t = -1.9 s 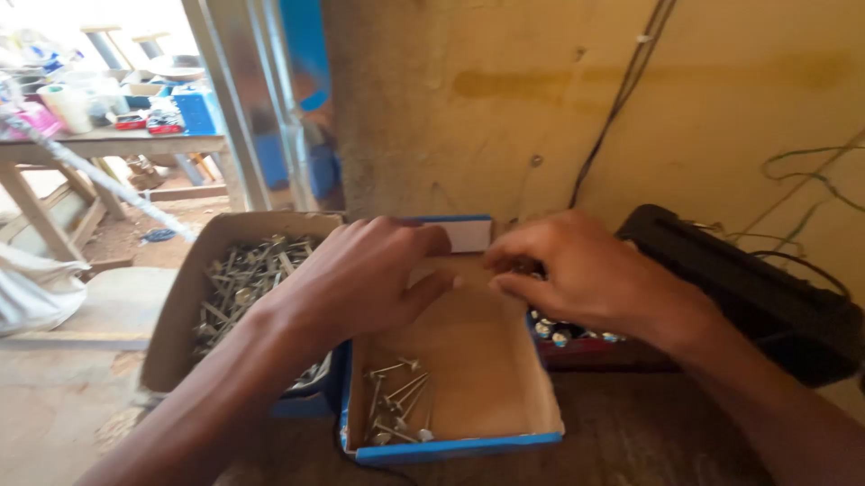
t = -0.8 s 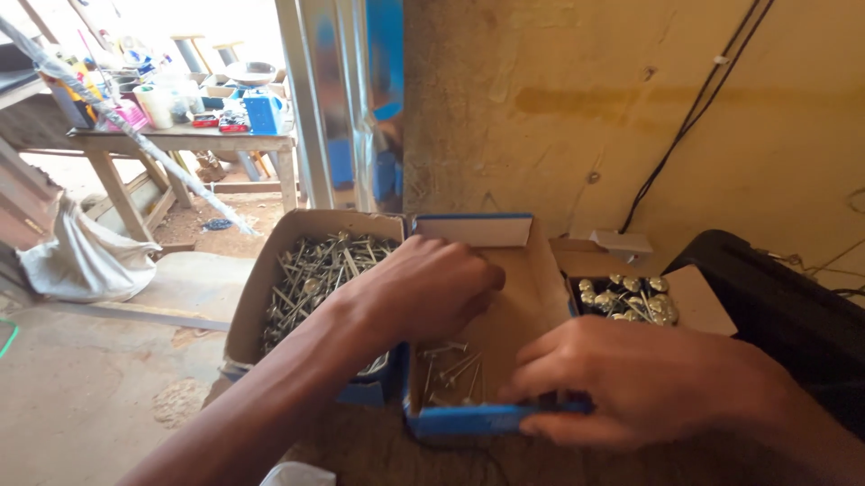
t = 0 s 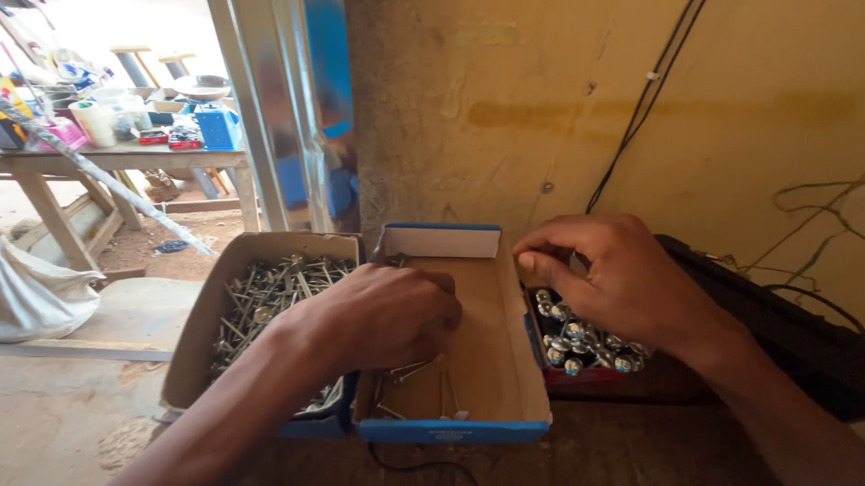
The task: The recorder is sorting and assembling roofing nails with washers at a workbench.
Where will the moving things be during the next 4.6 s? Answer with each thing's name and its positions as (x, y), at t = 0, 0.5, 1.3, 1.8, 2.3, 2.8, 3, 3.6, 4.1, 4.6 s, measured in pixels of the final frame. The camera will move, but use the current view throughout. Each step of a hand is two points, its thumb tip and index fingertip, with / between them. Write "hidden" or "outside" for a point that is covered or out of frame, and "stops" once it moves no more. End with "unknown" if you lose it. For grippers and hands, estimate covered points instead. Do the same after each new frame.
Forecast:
roofing nail with washer head: hidden hidden hidden hidden (530, 273) (505, 241) (497, 238) (495, 235) (491, 237) (485, 235)
left hand: (437, 352)/(447, 333) (441, 345)/(450, 339) (456, 299)/(453, 298) (455, 295)/(464, 280) (467, 288)/(483, 255) (462, 251)/(460, 248) (459, 247)/(452, 246) (460, 243)/(455, 239) (455, 236)/(451, 230) (449, 239)/(446, 235)
right hand: (528, 263)/(523, 253) (554, 285)/(545, 274) (533, 315)/(537, 296) (529, 308)/(530, 302) (529, 259)/(515, 246) (532, 254)/(517, 231) (523, 265)/(509, 223) (514, 261)/(512, 216) (521, 248)/(505, 244) (511, 255)/(499, 226)

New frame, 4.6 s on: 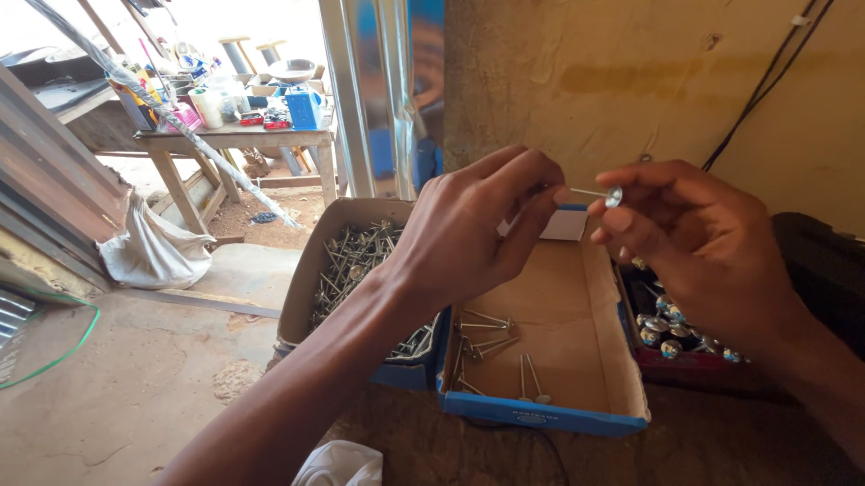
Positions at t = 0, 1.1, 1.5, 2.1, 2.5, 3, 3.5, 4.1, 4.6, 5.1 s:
roofing nail with washer head: (592, 193) (540, 220) (524, 238) (482, 231) (472, 233) (473, 233) hidden hidden hidden hidden
left hand: (555, 194)/(551, 190) (534, 208)/(534, 195) (525, 206)/(526, 209) (472, 202)/(485, 201) (450, 208)/(464, 211) (454, 204)/(466, 208) (460, 253)/(478, 242) (487, 218)/(501, 217) (518, 212)/(530, 165) (517, 211)/(536, 144)
right hand: (617, 217)/(604, 187) (575, 276)/(581, 248) (585, 296)/(582, 254) (593, 296)/(573, 248) (588, 299)/(572, 254) (584, 299)/(573, 251) (586, 296)/(578, 252) (589, 294)/(577, 252) (594, 264)/(590, 214) (596, 264)/(597, 194)

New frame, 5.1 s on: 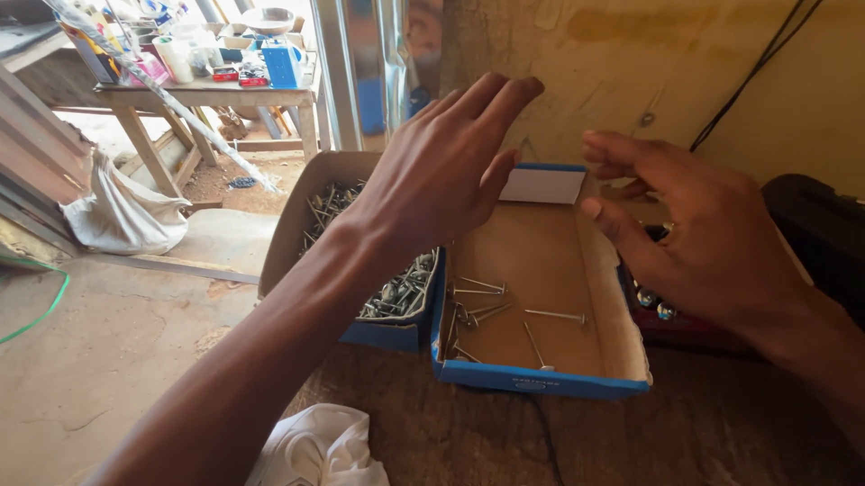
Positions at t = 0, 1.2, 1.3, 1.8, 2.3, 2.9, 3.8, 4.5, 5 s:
roofing nail with washer head: hidden hidden hidden (630, 191) (575, 182) (570, 186) (590, 165) stops
left hand: (510, 156)/(533, 78) (534, 193)/(549, 166) (536, 194)/(549, 172) (538, 193)/(567, 152) (553, 184)/(570, 161) (557, 180)/(537, 162) (543, 169)/(538, 161) (553, 156)/(545, 151) (547, 161)/(536, 155)
right hand: (591, 212)/(597, 135) (638, 217)/(630, 190) (641, 220)/(626, 192) (652, 165)/(644, 145) (598, 200)/(583, 184) (590, 205)/(576, 183) (617, 186)/(596, 164) (610, 189)/(591, 190) (617, 183)/(595, 187)

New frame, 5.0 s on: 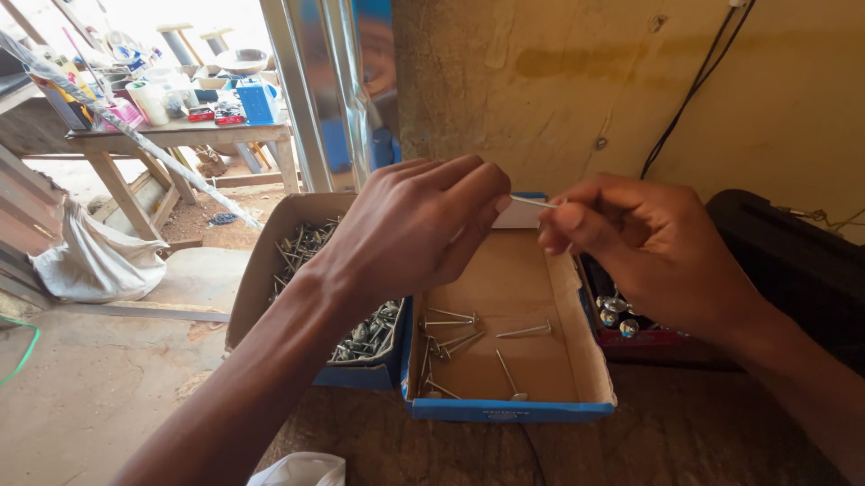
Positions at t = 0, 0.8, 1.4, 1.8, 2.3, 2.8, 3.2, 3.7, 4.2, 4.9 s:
roofing nail with washer head: (535, 203) (535, 209) (533, 207) (526, 229) (468, 230) (487, 226) (529, 253) (544, 236) (533, 223) (546, 216)
left hand: (496, 207)/(485, 202) (505, 208)/(493, 202) (500, 205)/(493, 198) (512, 222)/(512, 202) (461, 209)/(453, 212) (476, 215)/(478, 210) (517, 239)/(520, 235) (472, 214)/(464, 182) (462, 223)/(458, 199) (463, 230)/(460, 207)
right hand: (566, 221)/(548, 225) (566, 224)/(548, 228) (552, 234)/(547, 217) (542, 256)/(532, 231) (551, 258)/(544, 220) (553, 268)/(544, 229) (536, 260)/(551, 230) (556, 226)/(553, 211) (539, 215)/(537, 208) (556, 190)/(548, 187)

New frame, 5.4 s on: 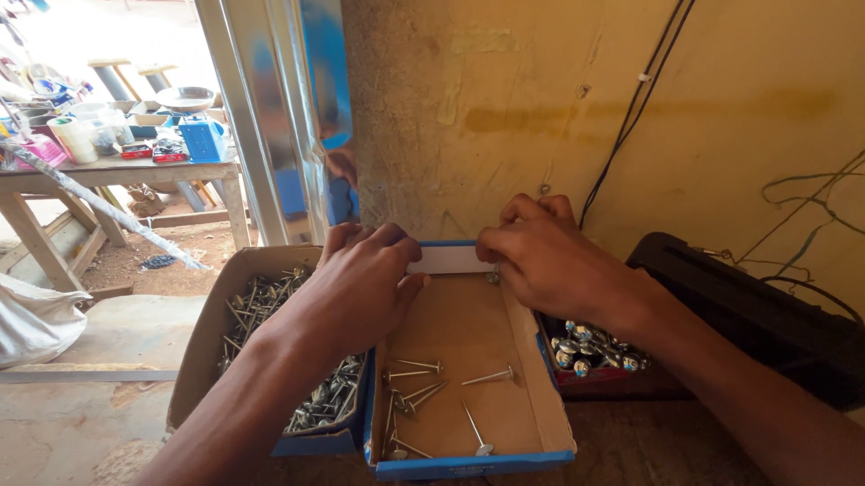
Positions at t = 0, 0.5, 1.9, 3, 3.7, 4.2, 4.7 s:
roofing nail with washer head: hidden hidden hidden hidden (465, 277) (499, 255) (574, 270)
left hand: (418, 280)/(414, 260) (424, 266)/(428, 256) (450, 295)/(457, 285) (459, 296)/(460, 290) (459, 283)/(453, 267) (454, 285)/(443, 273) (452, 294)/(435, 294)
right hand: (502, 262)/(487, 262) (507, 240)/(497, 224) (522, 281)/(512, 260) (535, 301)/(559, 301) (476, 328)/(470, 311) (518, 267)/(512, 248) (555, 285)/(558, 269)

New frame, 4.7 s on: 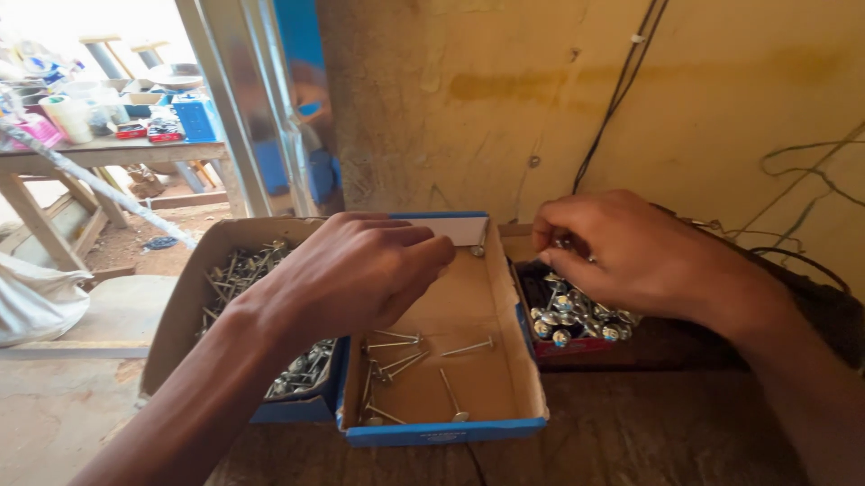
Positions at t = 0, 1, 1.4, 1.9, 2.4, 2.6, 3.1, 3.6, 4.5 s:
roofing nail with washer head: (562, 243) (519, 232) (517, 242) (483, 231) (467, 242) (464, 243) (467, 241) (472, 235) (402, 250)
left hand: (436, 268)/(419, 268) (429, 255)/(414, 255) (427, 266)/(430, 259) (453, 269)/(451, 241) (436, 234)/(438, 221) (430, 236)/(423, 232) (434, 239)/(426, 234) (436, 247)/(427, 240) (388, 231)/(389, 231)
right hand: (542, 259)/(546, 242) (533, 239)/(544, 221) (529, 245)/(532, 229) (507, 247)/(508, 227) (483, 272)/(466, 240) (483, 267)/(471, 235) (481, 265)/(474, 233) (505, 253)/(485, 220) (503, 251)/(494, 232)

